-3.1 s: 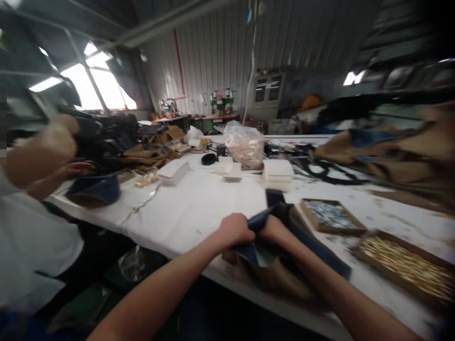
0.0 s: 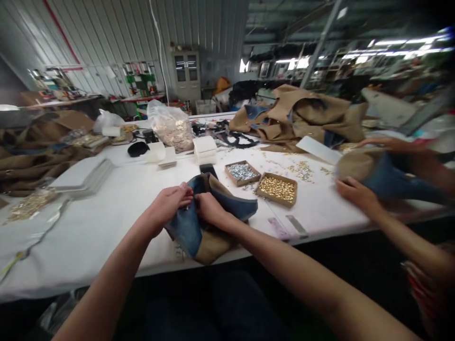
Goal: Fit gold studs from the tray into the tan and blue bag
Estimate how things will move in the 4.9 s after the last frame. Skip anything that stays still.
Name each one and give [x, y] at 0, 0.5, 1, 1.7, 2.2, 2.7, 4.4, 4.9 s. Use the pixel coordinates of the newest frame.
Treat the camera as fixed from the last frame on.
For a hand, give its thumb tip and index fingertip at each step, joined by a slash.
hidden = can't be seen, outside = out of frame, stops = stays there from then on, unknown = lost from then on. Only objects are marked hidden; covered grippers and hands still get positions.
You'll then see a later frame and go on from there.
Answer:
tan and blue bag: [206, 223] [211, 220] [205, 216] [197, 218] [205, 215] [196, 222] [204, 216] [203, 219]
left hand: [191, 181]/[194, 193] [204, 184]/[209, 203] [200, 190]/[196, 210] [191, 193]/[198, 206] unknown

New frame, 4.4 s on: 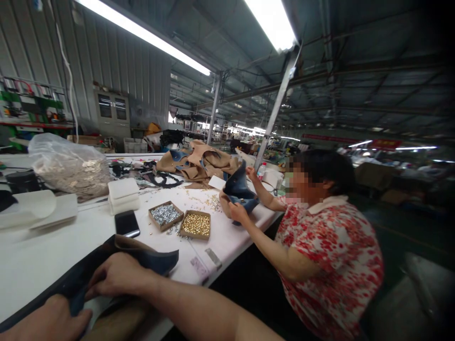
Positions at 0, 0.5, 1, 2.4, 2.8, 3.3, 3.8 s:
tan and blue bag: [107, 294] [104, 301] [84, 313] [96, 307] stops
right hand: [85, 301]/[90, 290] [83, 305]/[88, 290] [80, 299]/[84, 291] [73, 309]/[64, 315] [70, 311]/[71, 307] [72, 311]/[76, 300] [42, 284]/[38, 276]

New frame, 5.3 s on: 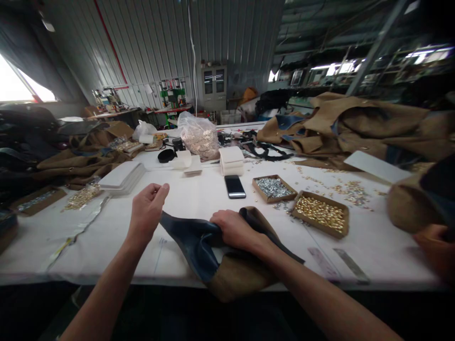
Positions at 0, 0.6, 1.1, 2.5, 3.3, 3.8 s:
tan and blue bag: [231, 256] [242, 274] [259, 301] [247, 300] [272, 307] [243, 274]
left hand: [169, 186]/[164, 199] [231, 233]/[235, 230] [235, 263]/[241, 260] [226, 297]/[241, 273] [262, 300]/[259, 301] [207, 238]/[207, 250]
right hand: [222, 229]/[217, 232] [246, 241]/[236, 239] [264, 270]/[249, 264] [265, 284]/[252, 280] [258, 284]/[244, 268] [217, 228]/[213, 233]

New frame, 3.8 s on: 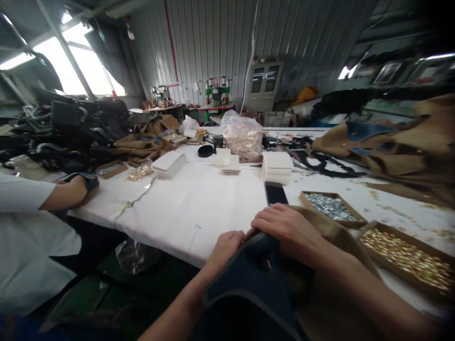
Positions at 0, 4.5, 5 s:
tan and blue bag: [288, 284] hidden [330, 231]
left hand: [249, 236]/[246, 247] [431, 270]/[408, 254] [430, 257]/[423, 260]

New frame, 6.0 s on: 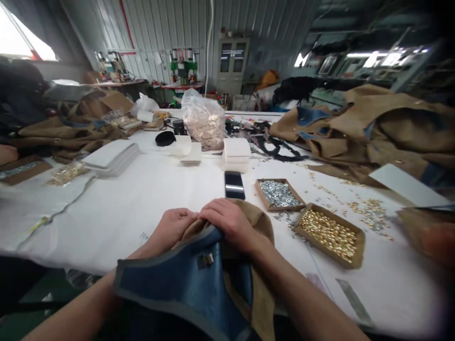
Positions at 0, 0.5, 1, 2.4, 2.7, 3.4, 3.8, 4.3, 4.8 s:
tan and blue bag: [210, 270] [204, 284] [203, 286] [201, 283] [215, 264] [214, 258] [218, 239] stops
small gold stud: hidden hidden hidden [186, 225] hidden hidden hidden hidden [167, 324]
left hand: [201, 215]/[195, 224] [190, 221]/[196, 222] [188, 225]/[194, 224] [178, 230]/[193, 232] [172, 231]/[174, 220] [134, 260]/[138, 251] [175, 314]/[183, 308] [168, 333]/[181, 333] [163, 324]/[184, 318]
right hand: [202, 220]/[198, 220] [199, 232]/[191, 229] [197, 234]/[189, 232] [192, 229]/[186, 228] [199, 221]/[190, 217] [216, 233]/[191, 216] [162, 330]/[163, 308] outside [173, 329]/[166, 338]

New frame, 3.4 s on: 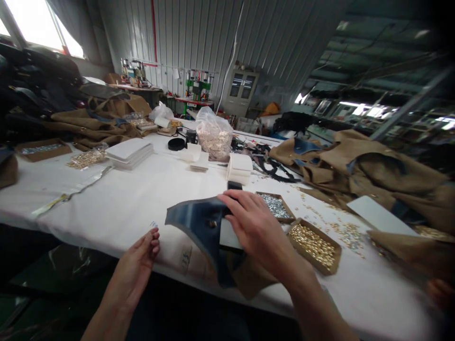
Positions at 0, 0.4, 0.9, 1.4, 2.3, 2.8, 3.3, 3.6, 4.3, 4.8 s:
tan and blue bag: [224, 242] [229, 227] [229, 227] [229, 227] [229, 227] [222, 230] [223, 223] [224, 219] [225, 222] [218, 224]
small gold stud: hidden hidden hidden [195, 271] [193, 280] [189, 281] hidden hidden hidden hidden
left hand: [154, 237]/[158, 230] [200, 268]/[199, 273] [199, 273]/[201, 285] [196, 268]/[204, 274] [197, 280]/[205, 279] [191, 276]/[193, 271] [250, 291]/[247, 263] [220, 283]/[214, 253] [209, 264]/[204, 249] [195, 241]/[205, 236]
right hand: [232, 217]/[216, 201] [190, 277]/[191, 263] [194, 295]/[193, 277] [202, 273]/[196, 279] [204, 280]/[190, 282] [238, 224]/[238, 232] unknown

